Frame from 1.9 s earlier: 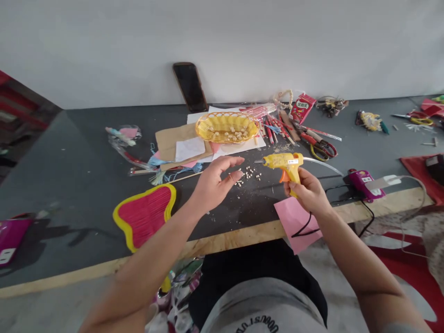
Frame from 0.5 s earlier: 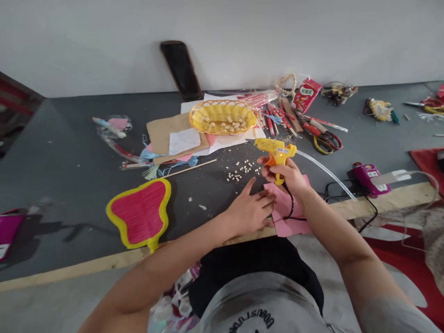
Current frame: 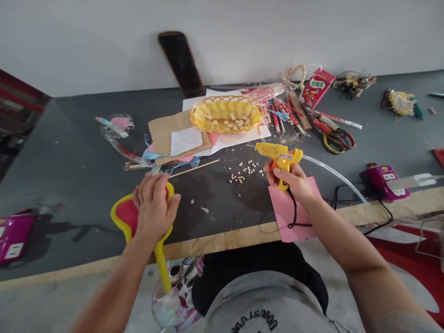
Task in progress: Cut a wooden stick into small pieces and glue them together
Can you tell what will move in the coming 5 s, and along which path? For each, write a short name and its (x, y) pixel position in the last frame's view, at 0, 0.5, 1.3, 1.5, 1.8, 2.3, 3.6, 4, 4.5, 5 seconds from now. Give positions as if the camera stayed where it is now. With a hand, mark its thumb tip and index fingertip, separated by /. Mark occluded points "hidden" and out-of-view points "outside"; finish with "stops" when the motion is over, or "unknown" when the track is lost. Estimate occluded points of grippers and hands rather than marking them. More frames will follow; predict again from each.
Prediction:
yellow hot glue gun: (280, 155) (282, 155) (273, 164) (268, 170) stops
red hand fan with yellow rim: (141, 214) (155, 209) stops
left hand: (177, 192)/(171, 172) (228, 173)/(229, 168) (230, 160)/(226, 161) (229, 161)/(226, 163) (230, 163)/(230, 165) (229, 163)/(229, 166) (229, 164)/(229, 166) (228, 164)/(228, 166) (229, 165)/(227, 166) (226, 163)/(225, 165)
right hand: (273, 170)/(269, 172) (274, 163)/(269, 169) (273, 175)/(263, 182) (269, 183)/(261, 190) (266, 186)/(262, 191) (266, 184)/(262, 193) (265, 184)/(266, 192) (264, 184)/(265, 192) (264, 184)/(263, 192) (269, 179)/(262, 188)

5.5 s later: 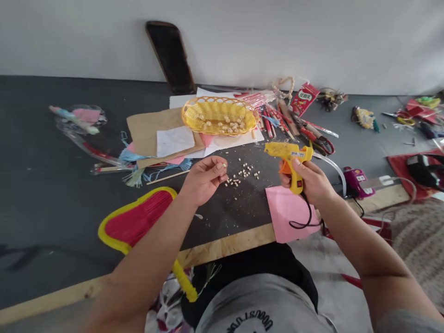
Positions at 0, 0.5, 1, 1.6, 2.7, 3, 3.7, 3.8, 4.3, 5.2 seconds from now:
yellow hot glue gun: (289, 154) (285, 201) (280, 178) stops
small cut wooden piece: (224, 166) (227, 168) (226, 168) (230, 171) (230, 170) (230, 171) (230, 174) stops
small cut wooden piece: hidden hidden hidden hidden hidden (249, 168) (238, 174) (237, 173) (233, 173) (233, 175)
left hand: (227, 166)/(224, 166) (230, 170)/(226, 169) (229, 169)/(224, 168) (233, 171)/(228, 172) (232, 171)/(229, 172) (233, 171)/(230, 172) (233, 172)/(231, 172) stops
right hand: (292, 160)/(284, 167) (295, 204)/(288, 197) (286, 181)/(281, 177) (274, 169)/(272, 171) (256, 164)/(256, 167) (254, 165)/(255, 170) (244, 170)/(240, 174) (241, 173)/(237, 176) (236, 173)/(233, 175) (235, 174)/(234, 177)

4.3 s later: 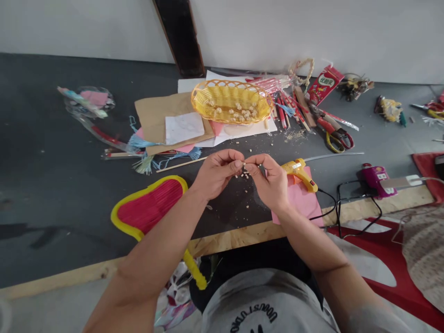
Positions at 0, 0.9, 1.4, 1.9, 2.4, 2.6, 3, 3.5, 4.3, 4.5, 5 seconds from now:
left hand: (246, 163)/(242, 162) (248, 165)/(242, 164) (247, 163)/(244, 167) (247, 162)/(243, 168) (247, 165)/(244, 169) (248, 163)/(244, 168) (247, 164)/(243, 170) (249, 167)/(244, 172) (249, 168)/(243, 170) (248, 166)/(244, 170) (247, 165)/(245, 166)
right hand: (248, 164)/(245, 166) (248, 165)/(246, 167) (248, 167)/(247, 169) (247, 169)/(246, 168) (247, 169)/(246, 170) (248, 169)/(248, 163) (247, 169)/(245, 168) (248, 168)/(243, 170) (248, 169)/(243, 170) (250, 168)/(244, 169) (295, 171)/(291, 162)

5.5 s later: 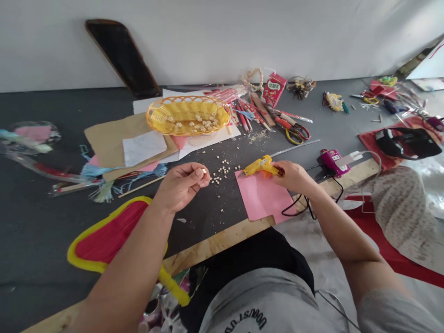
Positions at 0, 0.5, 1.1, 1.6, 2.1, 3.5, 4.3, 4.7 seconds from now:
yellow hot glue gun: (264, 166) (261, 151) (243, 153) (239, 158) (237, 158) (237, 158) (236, 160) (260, 170)
left hand: (206, 173)/(206, 174) (203, 171)/(205, 174) (202, 164)/(204, 169) (206, 165)/(208, 171) (207, 167)/(209, 172) (207, 168)/(209, 173) (206, 164)/(207, 169) (205, 164)/(206, 168)
right hand: (275, 176)/(272, 170) (254, 174)/(250, 171) (252, 161)/(242, 167) (251, 165)/(239, 164) (248, 166)/(238, 166) (248, 166)/(243, 171) (248, 163)/(244, 174) (262, 173)/(264, 177)

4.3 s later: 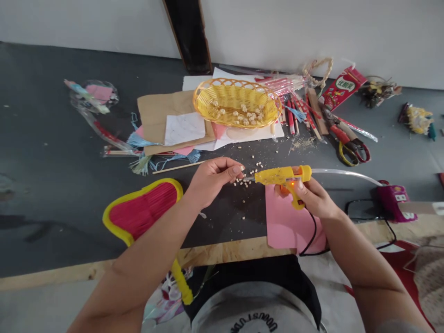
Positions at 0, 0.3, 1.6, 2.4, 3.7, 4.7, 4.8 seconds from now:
yellow hot glue gun: (286, 177) (305, 192) (315, 209) stops
small cut wooden piece: (242, 168) (241, 168) (246, 179) (246, 183) (249, 191) stops
small cut wooden piece: hidden hidden (251, 178) (249, 182) (251, 190) stops
left hand: (245, 168)/(243, 170) (244, 168)/(242, 169) (248, 180)/(246, 180) (249, 185)/(245, 186) (252, 195)/(248, 192) (253, 198)/(253, 193) (253, 198)/(253, 194)
right hand: (296, 182)/(282, 190) (306, 195)/(302, 196) (255, 176)/(255, 182) (249, 183)/(251, 184) (247, 197)/(249, 192) (254, 194)/(252, 196) (254, 195)/(252, 195)

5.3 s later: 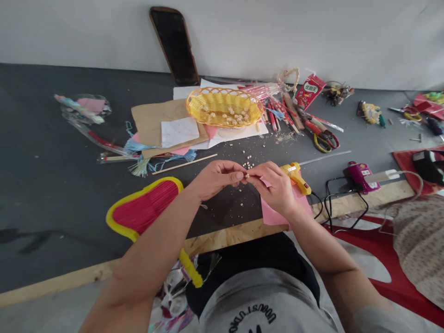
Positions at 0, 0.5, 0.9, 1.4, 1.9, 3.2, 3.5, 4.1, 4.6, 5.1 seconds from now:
yellow hot glue gun: (293, 173) (293, 173) (291, 172) (296, 159) (278, 149) (272, 155) stops
small cut wooden piece: (246, 175) (245, 173) (239, 166) (239, 167) (233, 159) (237, 162) stops
left hand: (248, 176)/(247, 177) (247, 175)/(244, 175) (241, 167)/(238, 166) (240, 167)/(239, 167) (236, 159)/(233, 163) (239, 161)/(236, 164) stops
right hand: (249, 177)/(244, 176) (247, 182)/(244, 170) (301, 181)/(300, 174) (300, 177)/(298, 168) (282, 166)/(270, 171) (278, 170)/(272, 181) stops

